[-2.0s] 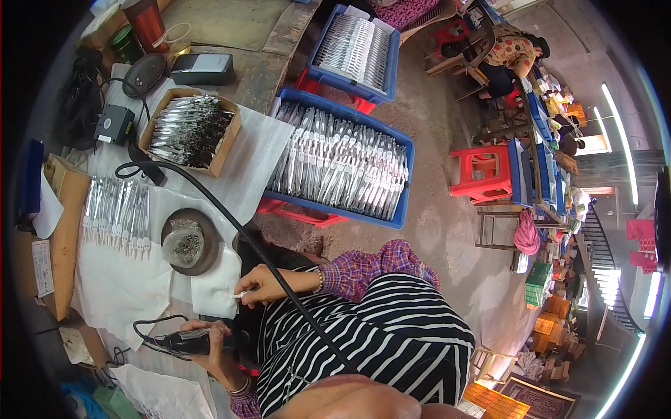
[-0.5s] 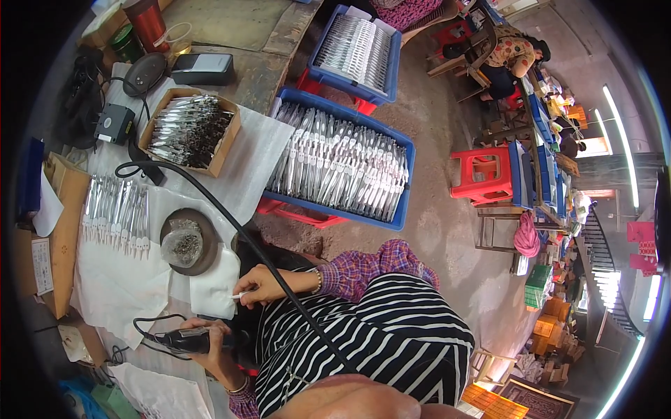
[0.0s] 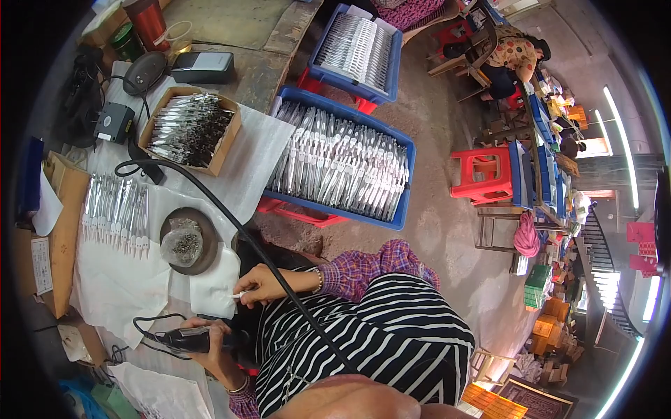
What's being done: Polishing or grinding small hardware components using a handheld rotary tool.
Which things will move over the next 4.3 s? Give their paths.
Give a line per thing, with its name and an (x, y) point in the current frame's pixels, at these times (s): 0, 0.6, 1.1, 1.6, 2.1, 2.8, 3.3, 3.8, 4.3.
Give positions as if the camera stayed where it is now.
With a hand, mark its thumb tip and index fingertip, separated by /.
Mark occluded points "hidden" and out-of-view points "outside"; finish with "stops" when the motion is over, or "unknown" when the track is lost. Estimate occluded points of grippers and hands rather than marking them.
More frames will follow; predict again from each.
black corded electric rotary tool: (197, 339) (197, 338) (197, 337) (202, 334) (204, 322) (219, 314) (190, 340) (215, 383) (213, 377)
left hand: (215, 326)/(201, 322) (215, 323)/(201, 320) (216, 323)/(203, 321) (222, 320)/(204, 315) (231, 314)/(218, 308) (241, 317)/(218, 297) (221, 326)/(199, 315) (254, 358)/(206, 358) (248, 356)/(209, 353)
right hand: (242, 301)/(236, 298) (242, 301)/(236, 298) (243, 300)/(236, 297) (249, 296)/(238, 289) (245, 295)/(244, 297) (238, 297)/(247, 305) stops

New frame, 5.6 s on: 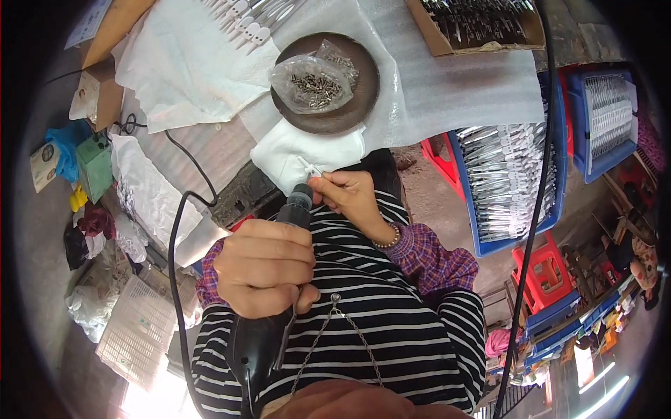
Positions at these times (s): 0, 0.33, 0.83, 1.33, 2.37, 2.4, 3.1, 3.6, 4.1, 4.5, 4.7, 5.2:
black corded electric rotary tool: (267, 299) (255, 298) (253, 301) (258, 298) (241, 302) (233, 305) (181, 292) (182, 282) (185, 277) (180, 271) (184, 269) (183, 257)
slim metal piece with white tip: (313, 172) (315, 169) (312, 169) (311, 171) (317, 165) (318, 166) (289, 22) (288, 24) (294, 20) stops
left hand: (321, 288)/(287, 285) (313, 288)/(277, 286) (312, 295)/(278, 290) (314, 293)/(283, 290) (298, 289)/(258, 284) (289, 294)/(248, 286) (204, 292)/(180, 278) (206, 282)/(182, 263) (210, 275)/(188, 253) (202, 271)/(184, 251) (198, 281)/(181, 248) (197, 253)/(184, 236)
right hand: (311, 182)/(314, 198) (312, 179)/(315, 196) (313, 178)/(314, 195) (312, 182)/(313, 199) (318, 175)/(319, 192) (318, 176)/(318, 192) (287, 20)/(282, 13) (321, 22)/(320, 16) (355, 34)/(347, 28) (382, 30)/(370, 20) (339, 38)/(331, 31) (368, 44)/(358, 33)

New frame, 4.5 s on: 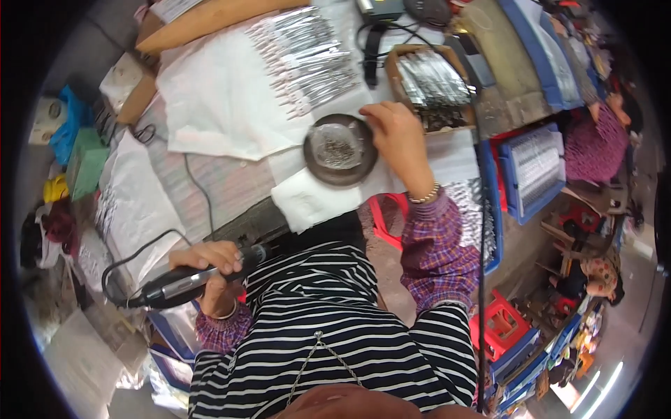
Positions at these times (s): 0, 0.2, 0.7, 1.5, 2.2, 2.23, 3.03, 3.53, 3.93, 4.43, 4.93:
black corded electric rotary tool: (191, 280) (191, 282) (188, 273) (208, 292) (198, 298) (198, 298) (192, 296) (240, 249) (271, 224) (286, 219) (242, 241)
slim metal piece with white tip: hidden hidden hidden hidden (111, 213) (110, 213) (281, 209) (319, 226) (309, 220) stops
left hand: (218, 282)/(199, 261) (208, 295)/(188, 263) (207, 270)/(193, 254) (236, 292)/(221, 284) (212, 300)/(204, 290) (211, 300)/(203, 290) (228, 297)/(209, 281) (284, 259)/(267, 239) (300, 239)/(293, 221) (301, 240)/(300, 206) (286, 257)/(265, 220)
right hand: (373, 119)/(366, 111) (340, 121)/(336, 115) (361, 128)/(356, 119) (184, 195)/(178, 202) (117, 217)/(112, 214) (117, 218)/(112, 214) (277, 197)/(272, 183) (317, 233)/(308, 220) (308, 227)/(304, 234) (307, 226)/(306, 236) (307, 225)/(308, 239)

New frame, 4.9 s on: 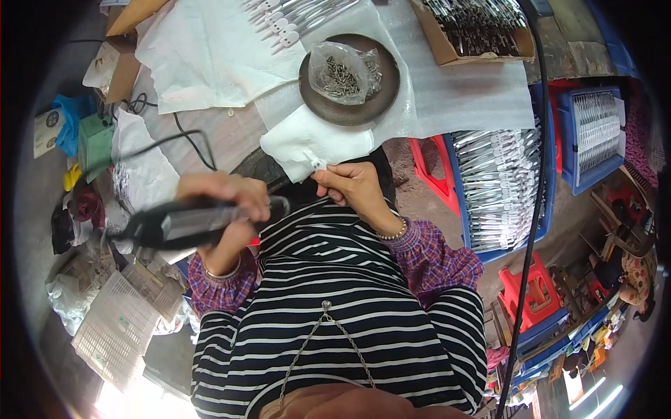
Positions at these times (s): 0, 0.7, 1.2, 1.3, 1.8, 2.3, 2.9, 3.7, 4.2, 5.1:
black corded electric rotary tool: (199, 221) (237, 270) (240, 264) (251, 267) (283, 276) (247, 278) (288, 286) (262, 283) (169, 292) (170, 267)
slim metal piece with white tip: (319, 166) (317, 167) (315, 170) (315, 171) (315, 172) (318, 166) (318, 167) (315, 165) (322, 164) (323, 35)
left hand: (257, 234)/(228, 189) (303, 274)/(261, 248) (300, 282)/(262, 254) (307, 275)/(274, 261) (336, 265)/(303, 264) (313, 263)/(271, 256) (339, 260)/(314, 262) (327, 258)/(298, 253) (199, 304)/(167, 277) (200, 265)/(178, 244)
right hand: (318, 173)/(320, 190) (315, 176)/(316, 190) (314, 179)/(315, 194) (314, 180)/(315, 196) (313, 181)/(315, 197) (316, 175)/(318, 192) (316, 175)/(316, 192) (316, 173)/(316, 190) (328, 163)/(320, 164) (313, 25)/(311, 19)

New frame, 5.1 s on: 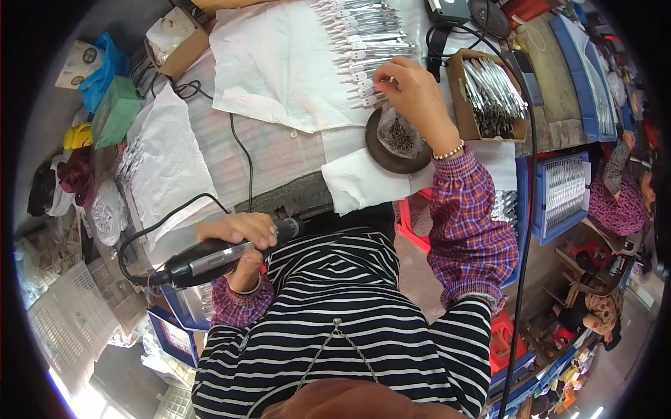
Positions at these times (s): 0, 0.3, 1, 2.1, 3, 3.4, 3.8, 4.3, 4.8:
black corded electric rotary tool: (217, 258) (214, 256) (218, 246) (213, 263) (221, 265) (218, 264) (219, 262) (218, 253) (303, 203)
slim metal piece with white tip: (386, 96) (383, 98) (389, 96) hidden hidden hidden hidden hidden (400, 97)
slim metal piece with white tip: hidden hidden hidden hidden hidden (139, 167) (132, 158) (360, 185) (361, 207)
left hand: (258, 262)/(232, 236) (255, 260)/(231, 234) (258, 249)/(237, 226) (254, 257)/(230, 245) (245, 266)/(231, 255) (238, 268)/(228, 257) (241, 265)/(230, 255) (262, 260)/(244, 240) (342, 224)/(334, 202)
right hand: (381, 86)/(380, 81) (374, 100)/(380, 99) (401, 105)/(404, 101) outside (142, 157)/(134, 149) (142, 162)/(139, 155) (140, 158)/(135, 146) (357, 166)/(347, 157) (360, 214)/(352, 210)

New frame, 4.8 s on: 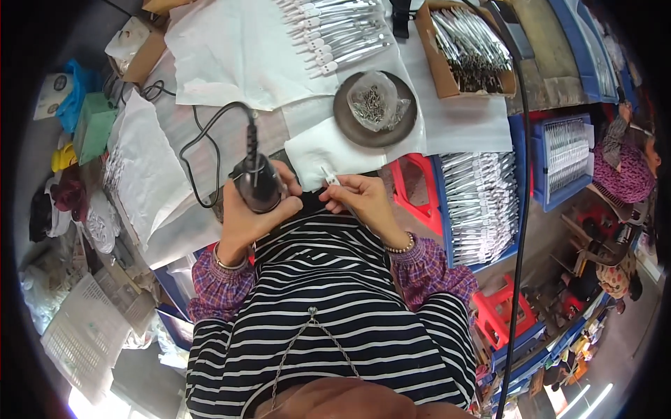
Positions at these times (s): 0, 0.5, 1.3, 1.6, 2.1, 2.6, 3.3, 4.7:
black corded electric rotary tool: (258, 183) (317, 178) (246, 239) (284, 265) (304, 270) (332, 273) (315, 272) (328, 274)
left hand: (300, 201)/(290, 179) (332, 203)/(326, 173) (307, 263)/(279, 201) (340, 274)/(315, 241) (357, 283)/(347, 259) (372, 269)/(360, 268) (362, 262)/(340, 256) (375, 255)/(359, 252)
right hand: (331, 187)/(323, 184) (329, 188)/(326, 199) (327, 188)/(326, 201) stops

